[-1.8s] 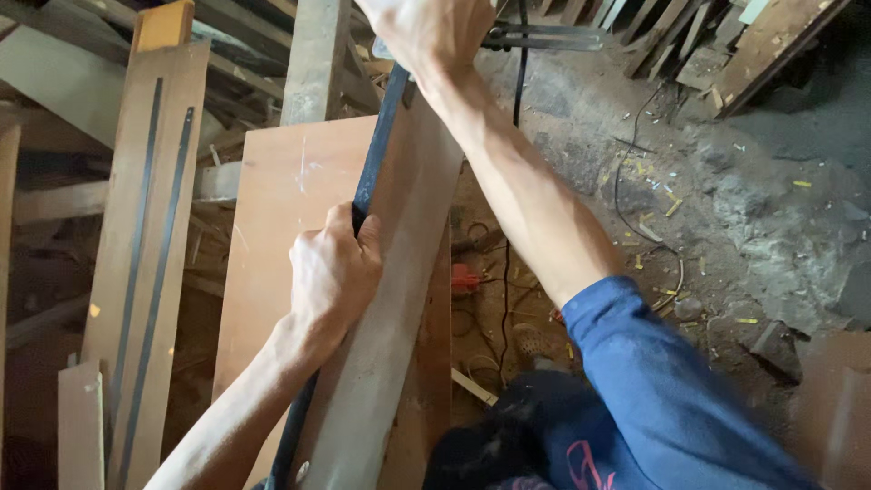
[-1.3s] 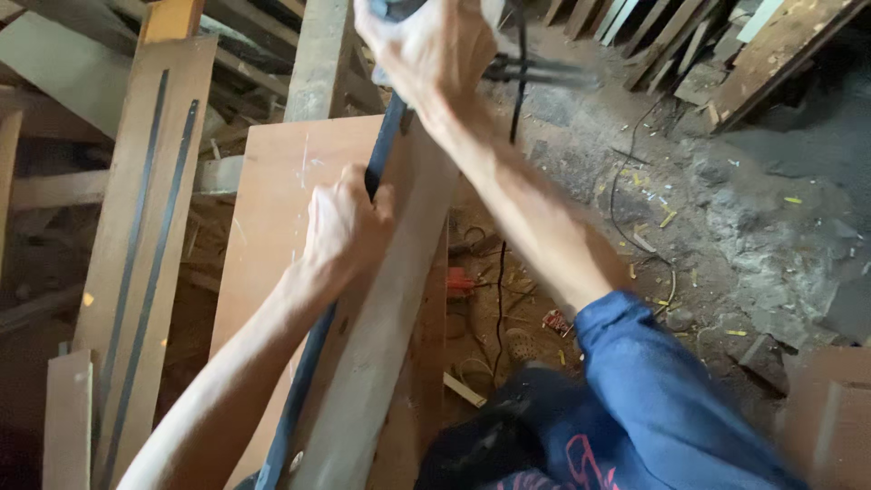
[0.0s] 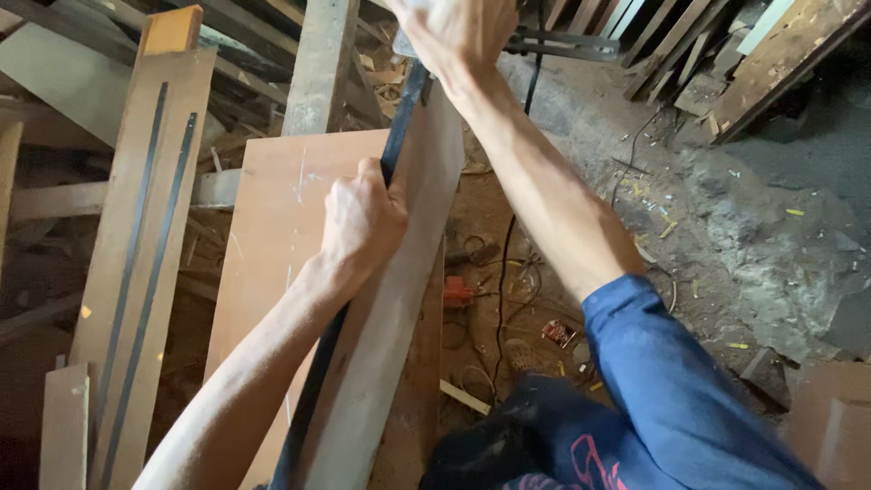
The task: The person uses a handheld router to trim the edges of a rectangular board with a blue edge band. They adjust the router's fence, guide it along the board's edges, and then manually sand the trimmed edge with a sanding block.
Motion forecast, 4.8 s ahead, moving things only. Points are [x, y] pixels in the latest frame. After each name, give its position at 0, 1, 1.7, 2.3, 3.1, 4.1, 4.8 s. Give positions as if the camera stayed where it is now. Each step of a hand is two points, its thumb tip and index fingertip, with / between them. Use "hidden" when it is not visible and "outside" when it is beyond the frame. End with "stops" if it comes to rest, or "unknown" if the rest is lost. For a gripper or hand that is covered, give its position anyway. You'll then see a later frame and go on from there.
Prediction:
grey handheld trim router: [435, 16] hidden [450, 76] [581, 153] [536, 165] [449, 416] outside
rectangular board with blue edge band: [381, 293] [396, 263] [375, 350] [374, 269] [393, 253] outside outside
left hand: [400, 181]/[379, 185] [410, 189]/[386, 190] [388, 235]/[365, 228] [352, 240]/[330, 229] [352, 218]/[331, 222] outside outside

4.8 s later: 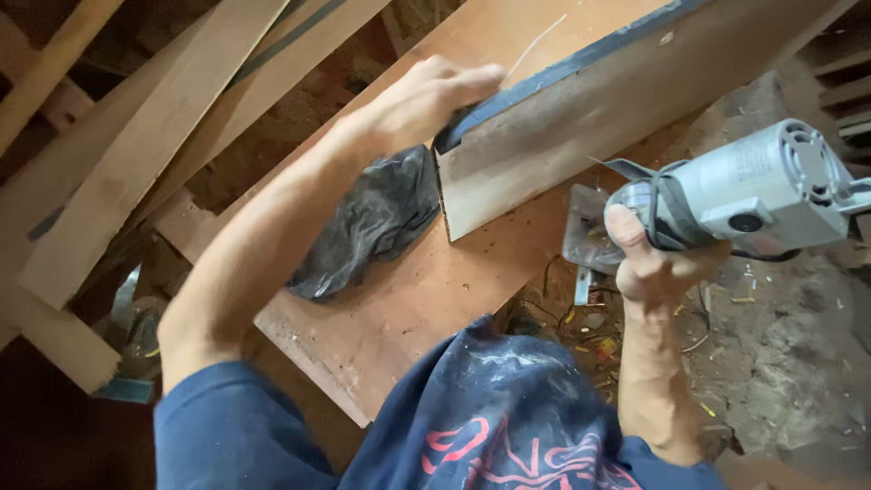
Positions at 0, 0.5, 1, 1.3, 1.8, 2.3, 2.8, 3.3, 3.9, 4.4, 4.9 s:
grey handheld trim router: [714, 201] [704, 239] [718, 275] [679, 277] [543, 214] [507, 157] [500, 135] [509, 136] [589, 110] [539, 174] [513, 154]
rectangular board with blue edge band: [640, 88] [617, 122] [668, 111] [641, 95] [612, 93] [599, 69] hidden hidden [498, 166] hidden hidden
left hand: [497, 78]/[502, 87] [473, 187]/[470, 164] [476, 184]/[463, 160] [473, 182]/[461, 149] [480, 202]/[474, 158] [475, 199]/[480, 162] [481, 209]/[488, 185] [483, 216]/[483, 184] [473, 197]/[475, 164] [480, 210]/[487, 178] [485, 214]/[477, 183]
right hand: [627, 211]/[674, 183] [589, 237]/[648, 206] [600, 279]/[648, 253] [562, 274]/[641, 241] [438, 194]/[501, 188] [413, 146]/[506, 162] [409, 121]/[518, 150] [418, 114]/[530, 148] [517, 83]/[664, 120] [435, 146]/[536, 161] [426, 121]/[529, 154]

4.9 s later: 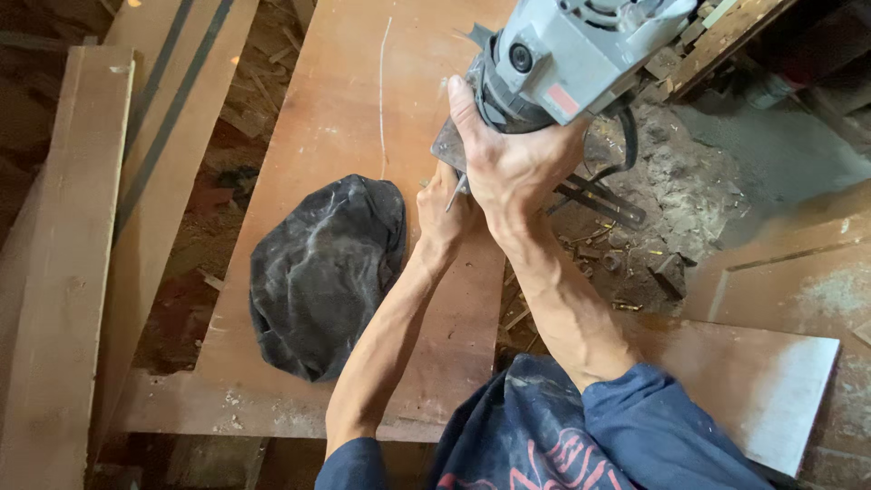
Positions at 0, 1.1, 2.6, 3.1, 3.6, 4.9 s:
grey handheld trim router: [547, 71] [531, 81] [535, 72] [577, 6] [640, 101] [599, 109]
rectangular board with blue edge band: hidden hidden hidden [461, 132] [492, 47] [444, 98]
left hand: [477, 178]/[455, 159] [476, 183]/[463, 157] [479, 181]/[458, 154] [471, 167]/[456, 148] [478, 155]/[445, 153] [409, 106]/[377, 112]
right hand: [456, 91]/[554, 66] [450, 98]/[550, 68] [459, 87]/[559, 67] [511, 17]/outside [586, 127]/[621, 95] [578, 148]/[579, 125]

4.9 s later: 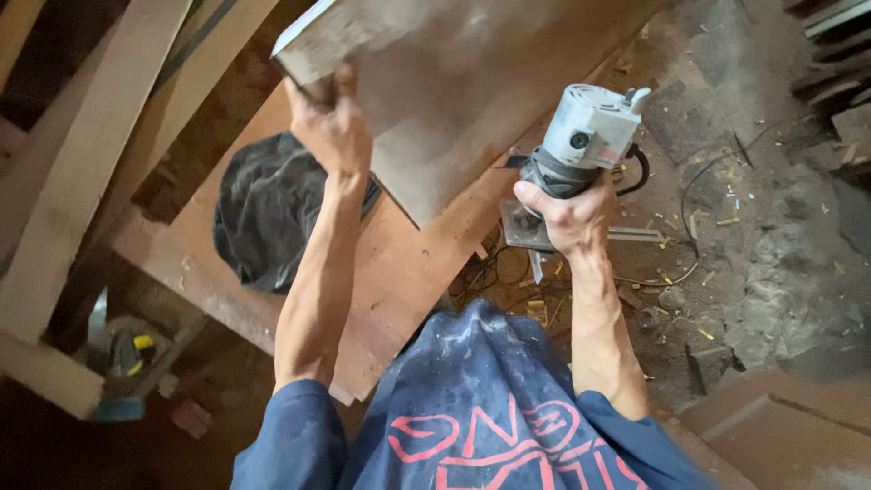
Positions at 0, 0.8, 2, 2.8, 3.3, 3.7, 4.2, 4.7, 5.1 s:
grey handheld trim router: [574, 152] [601, 165] [600, 159] [800, 129] outside outside outside outside outside
rectangular board with blue edge band: [483, 68] [470, 51] [478, 60] [491, 62] stops
left hand: [342, 67]/[320, 61] [305, 82]/[296, 80] [344, 129]/[325, 142] [837, 67]/[810, 73] outside outside outside outside outside
right hand: [525, 187]/[548, 161] [551, 182]/[570, 177] [565, 178]/[600, 154] [765, 169]/[776, 130] outside/[863, 15] outside outside outside outside

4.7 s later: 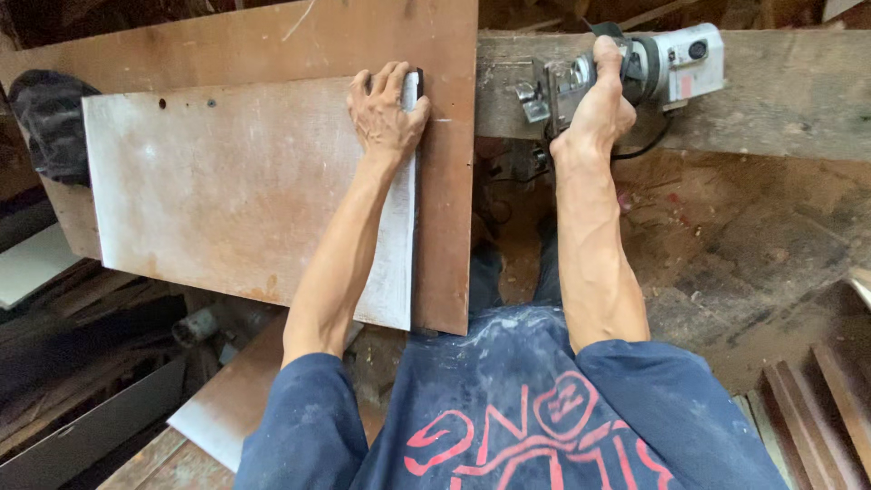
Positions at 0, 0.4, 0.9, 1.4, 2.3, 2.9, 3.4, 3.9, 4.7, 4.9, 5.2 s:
grey handheld trim router: [640, 71] [630, 86] [630, 76] [622, 74] stops
left hand: [422, 101]/[403, 64] [424, 108]/[401, 62] [422, 130]/[399, 60] [426, 126]/[400, 59] [427, 120]/[401, 60] [429, 114]/[403, 61] [407, 107]/[396, 59] [405, 107]/[395, 63] [398, 108]/[383, 65] [402, 114]/[389, 78] [404, 113]/[391, 78]
right hand: [611, 38]/[592, 52] [603, 71]/[603, 69] [605, 66]/[584, 77] [600, 127]/[604, 123] [431, 80]/[429, 58] [438, 103]/[439, 70] [449, 128]/[442, 81] [435, 128]/[422, 104] [445, 124]/[435, 87] [436, 111]/[425, 87] [436, 110]/[425, 96]

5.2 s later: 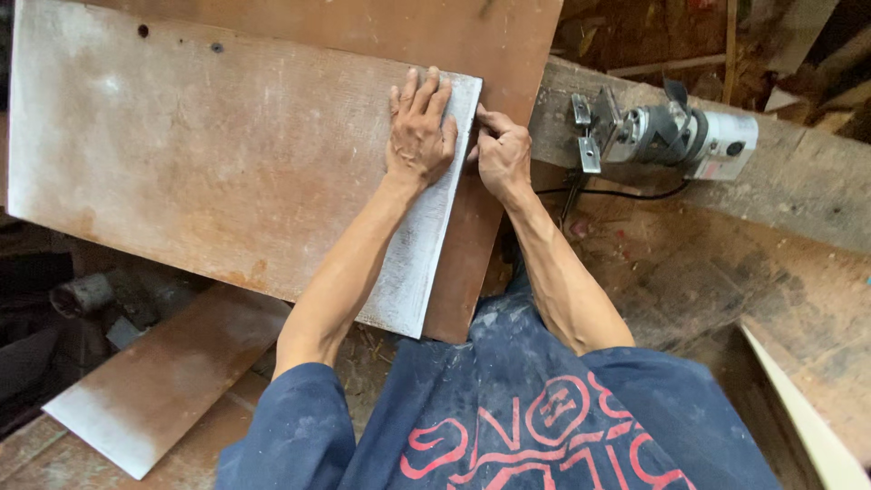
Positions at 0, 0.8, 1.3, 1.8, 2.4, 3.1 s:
rectangular board with blue edge band: [231, 152] [231, 152] [265, 174] [259, 169] [165, 179] [101, 294]
left hand: [449, 121]/[444, 82] [359, 189]/[340, 167] [351, 284]/[337, 288] [346, 283]/[340, 286] [325, 299]/[331, 279] [285, 409]/[126, 421]
right hand: [484, 126]/[473, 109] [487, 135]/[484, 108] [473, 125]/[471, 124] [450, 132]/[449, 116] [328, 192]/[343, 146] [319, 325]/[324, 304]

